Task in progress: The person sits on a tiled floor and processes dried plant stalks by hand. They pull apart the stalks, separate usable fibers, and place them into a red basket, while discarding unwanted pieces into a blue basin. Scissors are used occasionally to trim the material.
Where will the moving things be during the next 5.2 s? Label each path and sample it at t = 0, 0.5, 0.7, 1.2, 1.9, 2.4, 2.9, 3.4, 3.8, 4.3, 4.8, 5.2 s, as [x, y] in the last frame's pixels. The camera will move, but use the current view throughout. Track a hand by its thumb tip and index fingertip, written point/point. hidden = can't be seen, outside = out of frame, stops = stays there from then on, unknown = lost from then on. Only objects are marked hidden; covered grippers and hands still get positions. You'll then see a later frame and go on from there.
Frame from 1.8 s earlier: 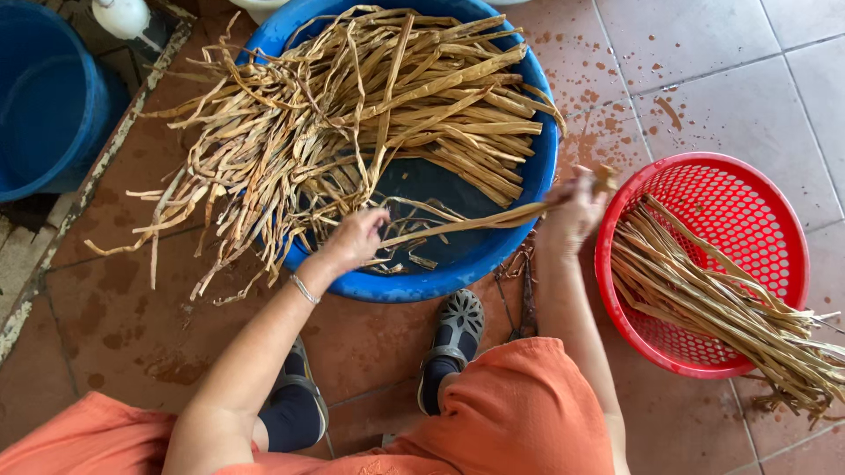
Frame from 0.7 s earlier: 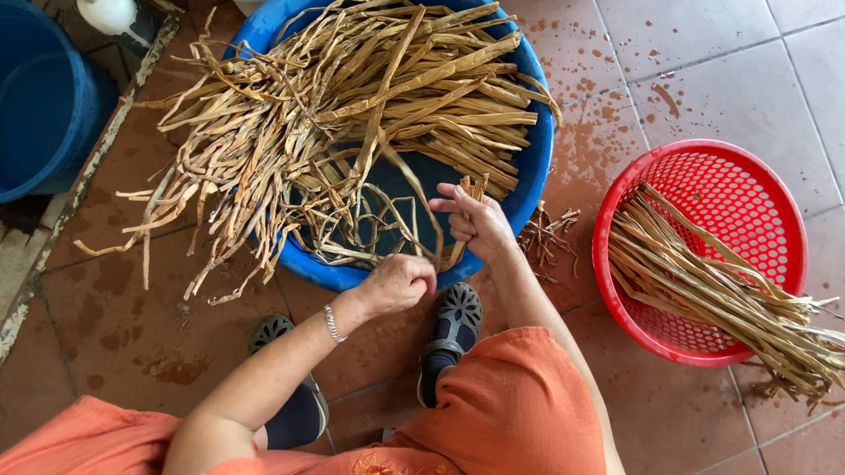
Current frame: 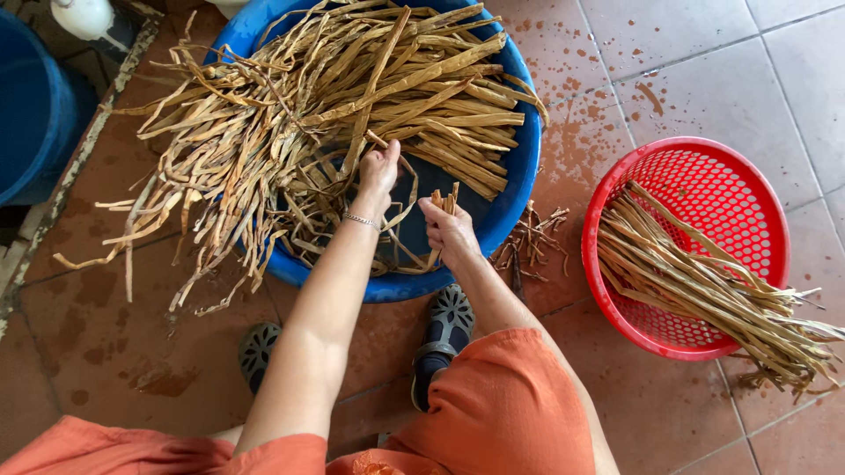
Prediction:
bundle of dried plant stalks: [433, 251] [449, 237] [462, 241] [471, 233] [501, 211] [445, 227] [456, 225] [461, 227] [501, 223] [469, 224] [437, 241] [450, 231]
left hand: [398, 139]/[402, 159] [455, 194]/[456, 195] [471, 204]/[469, 208] [468, 254]/[459, 262] [352, 236]/[358, 228] [386, 248]/[383, 241] [434, 196]/[426, 164] [493, 206]/[484, 213] [465, 267]/[453, 276] [350, 244]/[353, 241] [429, 150]/[429, 133] [429, 206]/[424, 209]
right hand: [426, 202]/[429, 208] [469, 189]/[456, 182] [480, 187]/[469, 188] [561, 174]/[553, 175] [646, 185]/[633, 183] [495, 160]/[492, 168] [490, 165]/[492, 170] [514, 184]/[494, 186] [604, 182]/[593, 188] [559, 173]/[552, 181] [450, 186]/[443, 190] [494, 177]/[485, 170]

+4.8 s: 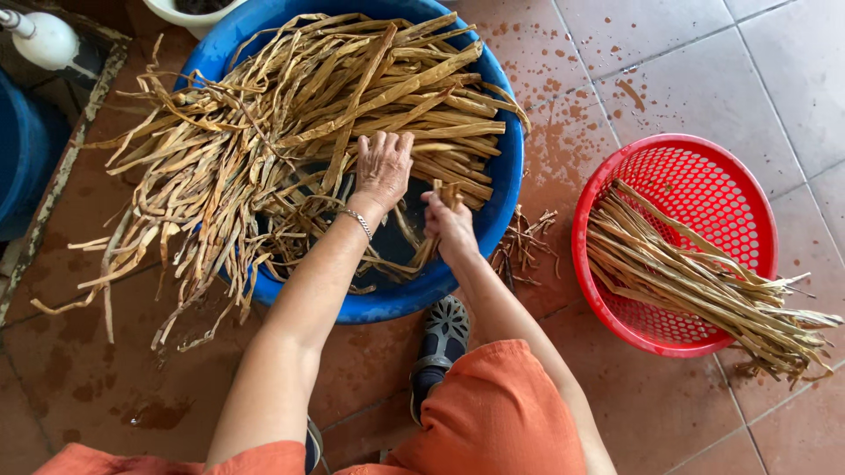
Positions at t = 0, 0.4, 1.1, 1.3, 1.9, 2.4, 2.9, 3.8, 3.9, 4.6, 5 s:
bundle of dried plant stalks: [422, 251] [435, 240] [444, 235] [451, 233] [508, 219] [506, 216] [425, 238] [450, 248] [450, 253] [495, 234] [500, 225]
left hand: [408, 158]/[407, 141] [412, 216]/[406, 219] [490, 210]/[479, 215] [511, 225]/[497, 228] [462, 266]/[455, 272] [361, 255]/[351, 268] [339, 220]/[343, 225] [432, 230]/[428, 222] [453, 216]/[451, 214] [472, 269]/[463, 273] [376, 262]/[371, 271]
right hand: [432, 194]/[425, 198] [476, 182]/[467, 175] [504, 189]/[491, 193] [548, 187]/[537, 189] [612, 173]/[600, 174] [638, 173]/[626, 170] [449, 196]/[441, 201] [467, 196]/[461, 190] [467, 200]/[458, 190] [602, 183]/[592, 183] [630, 179]/[617, 180]

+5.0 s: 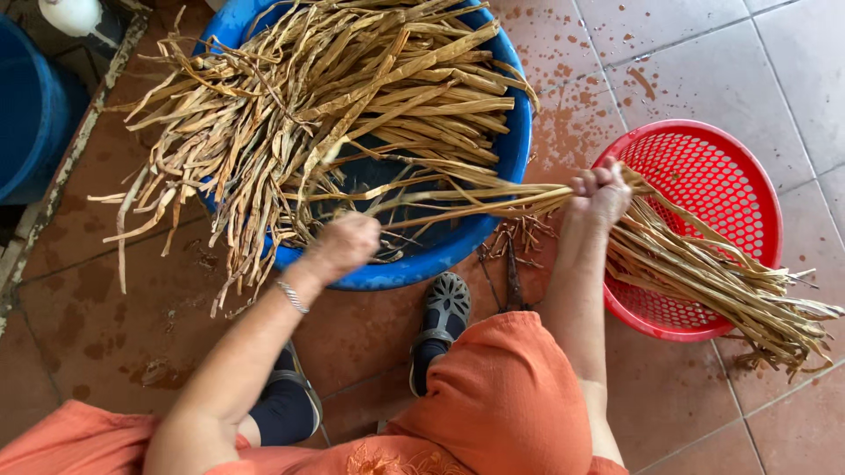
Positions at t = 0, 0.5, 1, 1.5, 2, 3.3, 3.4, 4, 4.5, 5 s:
bundle of dried plant stalks: [495, 201] [428, 217] [437, 225] [453, 216] [459, 213] [444, 232] [438, 233] [418, 211] [437, 193] [487, 170]
left hand: [372, 231]/[367, 240] [368, 163]/[376, 163] [414, 179]/[416, 186] [414, 187]/[414, 188] [416, 196]/[431, 194] [143, 194]/[107, 174] [222, 183]/[212, 168] [365, 219]/[358, 204] [458, 175]/[454, 182] [520, 156]/[508, 154]
right hand: [626, 160]/[613, 161] [460, 169]/[451, 171] [473, 164]/[468, 162] [495, 164]/[491, 161] [509, 172]/[502, 171] [446, 182]/[444, 175] [435, 191]/[433, 189] [414, 162]/[414, 161] [473, 144]/[455, 145] [590, 92]/[575, 103]

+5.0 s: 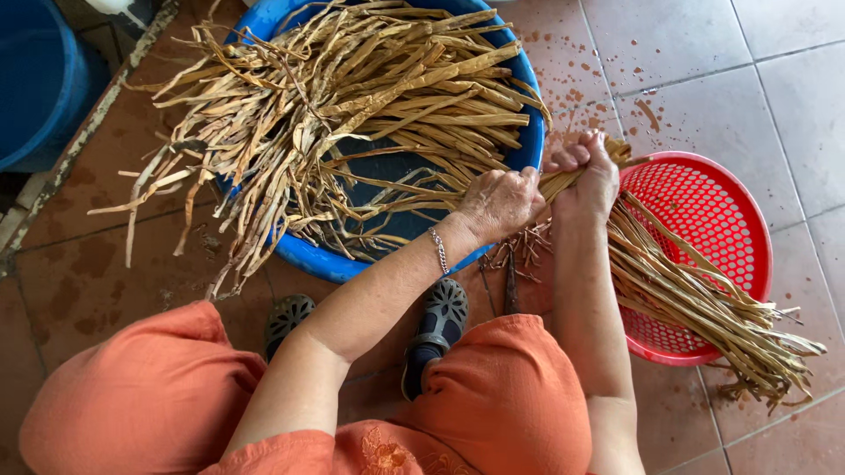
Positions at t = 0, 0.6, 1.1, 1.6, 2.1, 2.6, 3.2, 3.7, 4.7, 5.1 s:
bundle of dried plant stalks: [502, 198] [515, 202] [472, 230] [461, 244] [465, 250] [475, 244] [497, 234] [497, 218] [413, 258] [414, 262]
left hand: [536, 188]/[523, 185] [405, 226]/[394, 232] [387, 152]/[391, 137] [415, 174]/[416, 176] [444, 208]/[452, 200] [490, 200]/[493, 194] [480, 243]/[465, 258] [397, 236]/[384, 252] [388, 239]/[374, 233] [419, 156]/[420, 138]
right hand: [606, 134]/[591, 143] [652, 161]/[643, 167] [543, 166]/[525, 175] [488, 183]/[477, 180] [494, 186]/[490, 191] [509, 189]/[503, 180] [563, 189]/[550, 189] [614, 196]/[606, 192] [443, 206]/[448, 200] [419, 214]/[416, 199]

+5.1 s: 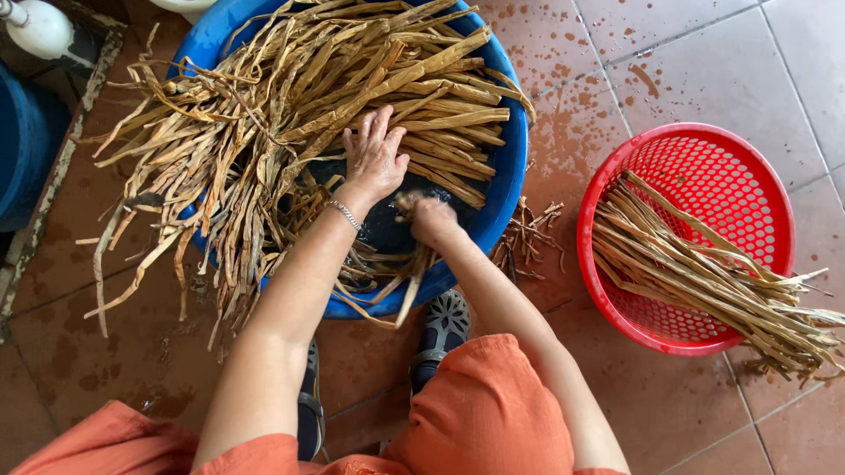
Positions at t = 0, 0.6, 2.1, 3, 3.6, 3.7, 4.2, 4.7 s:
bundle of dried plant stalks: [412, 268] [441, 244] [508, 187] [455, 209] [461, 152] [430, 136] [336, 196] [350, 226]
left hand: [402, 158]/[400, 139] [434, 208]/[434, 198] [332, 222]/[326, 233] [326, 211]/[326, 212] [476, 206]/[473, 127] [443, 178]/[448, 140] [358, 193]/[357, 182] [350, 228]/[362, 208]
right hand: [411, 218]/[406, 202] [479, 163]/[471, 165] [697, 167]/[683, 171] [548, 138]/[553, 134] [592, 12]/[559, 37] outside/[577, 4] [443, 168]/[438, 122] [425, 231]/[425, 218]

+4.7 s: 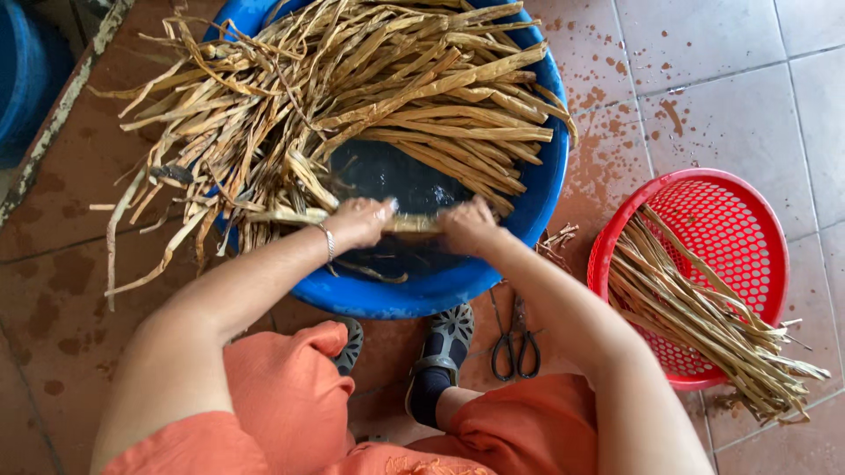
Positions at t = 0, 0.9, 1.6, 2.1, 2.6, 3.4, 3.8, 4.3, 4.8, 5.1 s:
bundle of dried plant stalks: [370, 222] [639, 285] [834, 420] [764, 424] [697, 436] [549, 342] [408, 272] [362, 245] [366, 254] [360, 254]
black metal scissors: [515, 332] [515, 332] [515, 332] [515, 332] [515, 332] [635, 443] [605, 409] [546, 341] [543, 365] [547, 373]
left hand: [370, 224]/[384, 205] [697, 187]/[676, 197] [755, 386]/[753, 390] [788, 437]/[811, 381] [764, 432]/[748, 425] [616, 349]/[598, 347] [488, 294]/[486, 287] [450, 274]/[449, 265] [479, 259]/[483, 239] [472, 262]/[471, 248]
right hand: [445, 238]/[445, 224] [615, 324]/[595, 286] outside outside outside [602, 432]/[605, 410] [622, 433]/[569, 369] [549, 365]/[537, 307] [547, 382]/[526, 332] [557, 388]/[520, 341]

